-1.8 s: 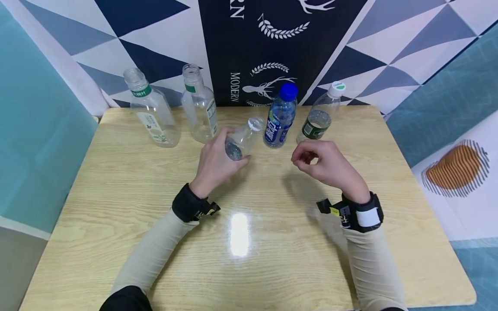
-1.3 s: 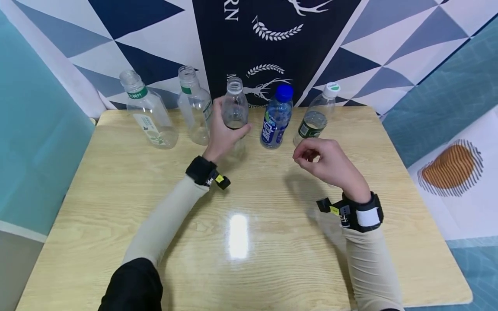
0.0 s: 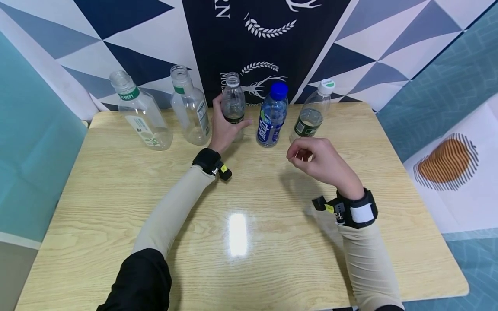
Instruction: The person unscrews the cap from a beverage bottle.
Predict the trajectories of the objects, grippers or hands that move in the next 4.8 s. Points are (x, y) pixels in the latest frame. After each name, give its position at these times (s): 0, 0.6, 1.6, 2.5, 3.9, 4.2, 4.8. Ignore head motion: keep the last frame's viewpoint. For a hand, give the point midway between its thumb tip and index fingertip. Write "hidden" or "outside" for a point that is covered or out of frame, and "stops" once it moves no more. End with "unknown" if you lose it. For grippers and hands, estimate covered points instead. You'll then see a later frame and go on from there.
blue-labeled plastic bottle: (272, 118) (272, 118) (272, 118) (275, 116) (238, 162) stops
blue bottle cap: (279, 89) (279, 89) (279, 89) (279, 89) (272, 145) (274, 151) (281, 158)
left hand: (247, 105) (249, 136) (269, 134) (288, 105) (262, 159) (261, 162) (256, 158)
right hand: (298, 160) (296, 160) (303, 158) (308, 157) (284, 144) (283, 149) (294, 156)

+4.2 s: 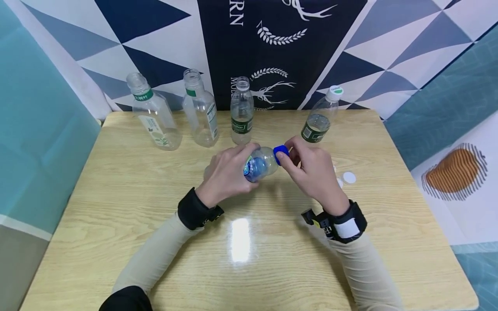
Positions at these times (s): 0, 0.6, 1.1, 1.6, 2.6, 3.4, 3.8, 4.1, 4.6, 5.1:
blue bottle cap: (282, 155) (289, 162) (287, 163) (287, 163) (288, 164) (286, 169) (285, 164) (286, 165) (285, 169) (285, 163)
left hand: (268, 166) (263, 161) (266, 165) (272, 170) (265, 164) (272, 176) (261, 160) (264, 164) (272, 178) (260, 162)
right hand: (290, 153) (301, 160) (299, 163) (302, 164) (302, 163) (302, 167) (300, 160) (300, 163) (301, 168) (299, 160)

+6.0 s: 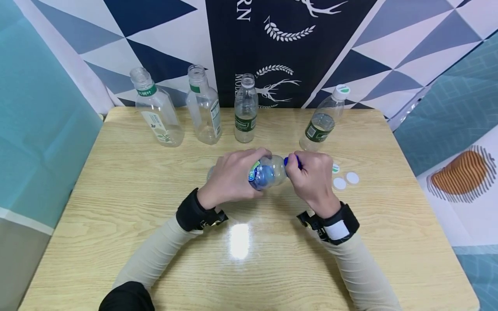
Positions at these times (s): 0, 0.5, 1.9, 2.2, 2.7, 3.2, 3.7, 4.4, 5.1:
blue-labeled plastic bottle: (249, 174) (249, 170) (247, 164) stops
blue bottle cap: (294, 164) (295, 164) (292, 160) (290, 158) stops
left hand: (276, 175) (274, 168) (265, 159) stops
right hand: (305, 167) (309, 158) (307, 156) (304, 156) (301, 154) (306, 157) (298, 154) stops

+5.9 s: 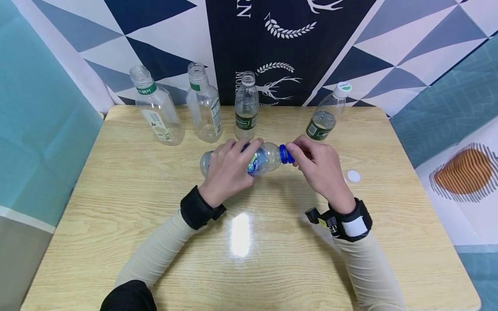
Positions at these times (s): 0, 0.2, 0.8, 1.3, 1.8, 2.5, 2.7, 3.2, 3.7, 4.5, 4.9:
blue-labeled plastic bottle: (244, 160) (243, 159) (244, 159) (244, 154) (246, 155) (251, 154) (253, 150) (289, 117) (286, 113) stops
blue bottle cap: (289, 154) (289, 153) (290, 151) (324, 153) (320, 174) hidden hidden hidden hidden hidden hidden
left hand: (264, 156) (263, 154) (266, 156) (263, 152) (264, 154) (267, 150) (272, 147) (306, 114) (302, 108) (293, 116) (273, 151)
right hand: (298, 149) (299, 151) (298, 150) (328, 156) (326, 176) (318, 170) (315, 174) (325, 167) (323, 168) (322, 167) (315, 167)

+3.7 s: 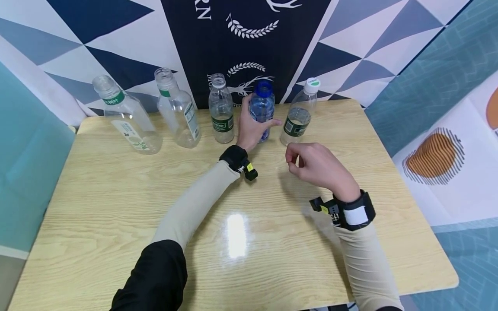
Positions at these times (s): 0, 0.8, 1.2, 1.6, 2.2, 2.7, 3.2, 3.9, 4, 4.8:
small clear bottle with dark green label: (300, 114) (300, 114) (300, 114) (300, 114) (300, 114) (301, 113) (300, 121) (249, 160) (244, 162) (228, 164)
white bottle cap with green logo: (312, 85) (312, 85) (312, 85) (312, 85) (312, 85) (313, 84) (319, 94) (274, 138) (270, 142) (268, 153)
left hand: (276, 106) (267, 114) (249, 151) (260, 155) (313, 113) (317, 102) (316, 115) (266, 155) (260, 158) (248, 155)
right hand: (300, 164) (298, 163) (291, 164) (302, 159) (342, 145) (340, 146) (335, 146) (286, 141) (279, 143) (284, 147)

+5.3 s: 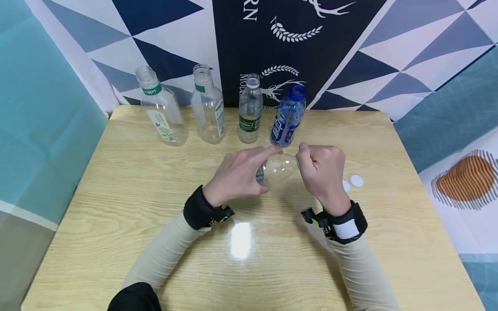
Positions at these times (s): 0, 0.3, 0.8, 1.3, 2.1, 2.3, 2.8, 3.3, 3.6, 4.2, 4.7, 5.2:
small clear bottle with dark green label: (258, 173) (254, 165) (254, 165) (254, 165) (255, 165) (252, 164) (258, 171) (252, 162) stops
left hand: (283, 169) (276, 159) (274, 158) (276, 161) (278, 161) (275, 156) (284, 169) (272, 154) (275, 156) (275, 155) (277, 158) (273, 154)
right hand: (316, 160) (319, 153) (315, 155) (318, 154) (319, 154) (318, 154) (322, 157) (314, 152) (313, 154) (315, 151) (306, 150) (307, 147)

